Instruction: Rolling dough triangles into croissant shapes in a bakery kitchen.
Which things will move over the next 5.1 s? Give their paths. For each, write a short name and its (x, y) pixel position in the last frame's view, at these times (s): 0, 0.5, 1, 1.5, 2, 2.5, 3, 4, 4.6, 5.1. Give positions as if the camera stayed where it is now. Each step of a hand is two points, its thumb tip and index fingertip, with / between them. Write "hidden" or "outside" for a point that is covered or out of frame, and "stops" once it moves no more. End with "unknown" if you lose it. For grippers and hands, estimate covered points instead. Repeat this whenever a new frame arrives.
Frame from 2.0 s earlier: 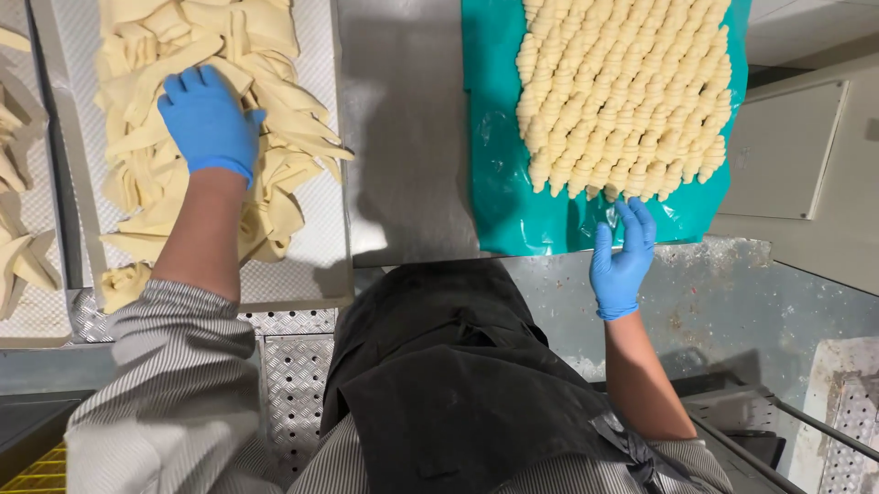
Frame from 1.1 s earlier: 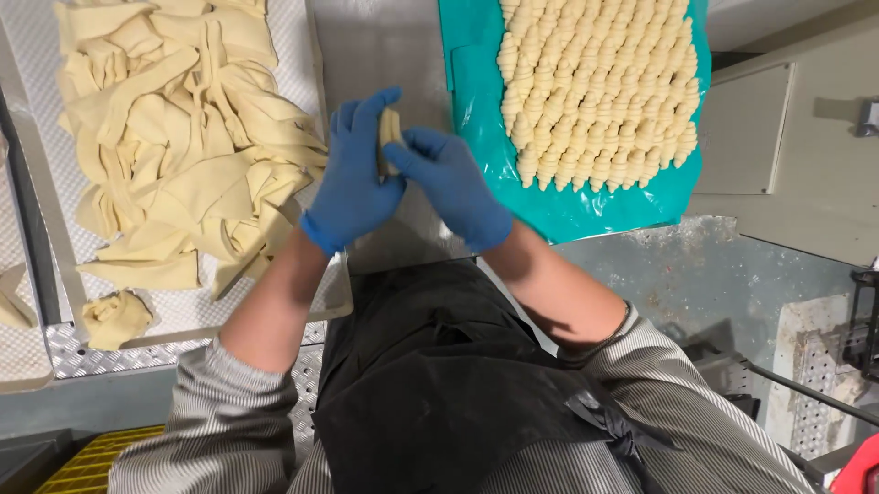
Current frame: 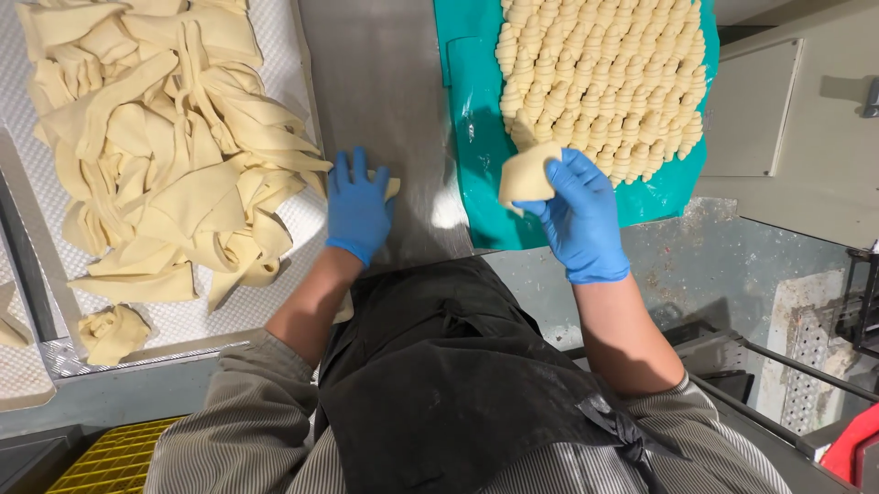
dough triangle for a croissant: (529, 176) (443, 146) (414, 177) (398, 207) (395, 174) (395, 186) (400, 185) (389, 172) (419, 229) (572, 283)
dough triangle for a croissant: (389, 188) (250, 151) (270, 188) stops
left hand: (390, 192)/(382, 167) (258, 167)/(247, 156) (413, 243)/(406, 209) (420, 274)/(418, 241) (426, 279)/(423, 232) (402, 260)/(401, 230) (396, 239)/(394, 234) (375, 242)/(356, 201) (397, 235)/(391, 213) (483, 280)/(488, 260)
right hand: (558, 163)/(546, 151) (467, 178)/(459, 161) (419, 178)/(420, 171) (406, 213)/(401, 203) (386, 130)/(383, 127) (419, 199)/(408, 186) (425, 241)/(417, 231) (409, 257)/(391, 227) (430, 222)/(413, 210) (585, 292)/(560, 250)

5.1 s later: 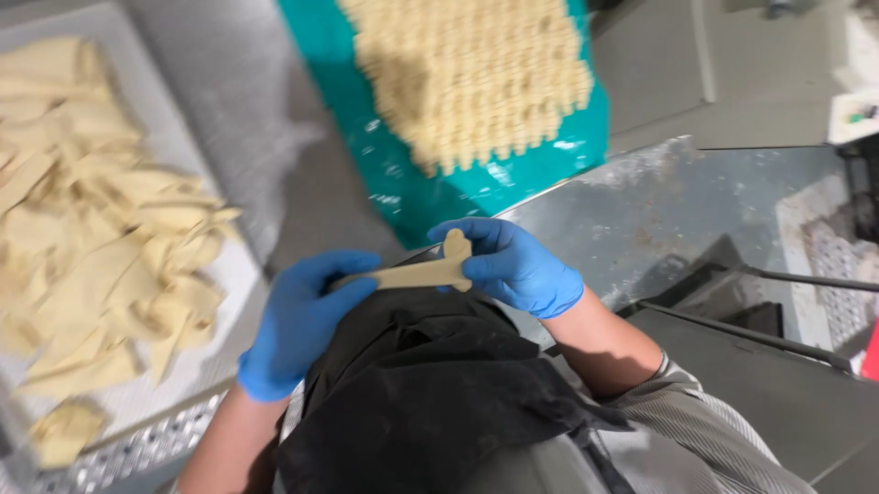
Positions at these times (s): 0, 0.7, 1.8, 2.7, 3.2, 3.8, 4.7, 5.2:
dough triangle for a croissant: (437, 268) (563, 219) (598, 205) (590, 99) (558, 118) stops
dough triangle for a croissant: (192, 252) (192, 252) (192, 252) (192, 252) (184, 235) (333, 244) (324, 190) (336, 217)
left hand: (368, 287)/(373, 266) (497, 233)/(498, 216) (563, 208)/(559, 189) (288, 230)/(244, 216) (196, 232)/(182, 229) (328, 261)/(314, 226) (392, 287)/(365, 237) (347, 279)/(344, 257)
right hand: (469, 270)/(440, 235) (575, 235)/(541, 199) (593, 213)/(563, 190) (562, 140)/(581, 100) (485, 197)/(488, 164) (328, 246)/(324, 233) (296, 153)/(300, 153) (366, 265)/(357, 248)

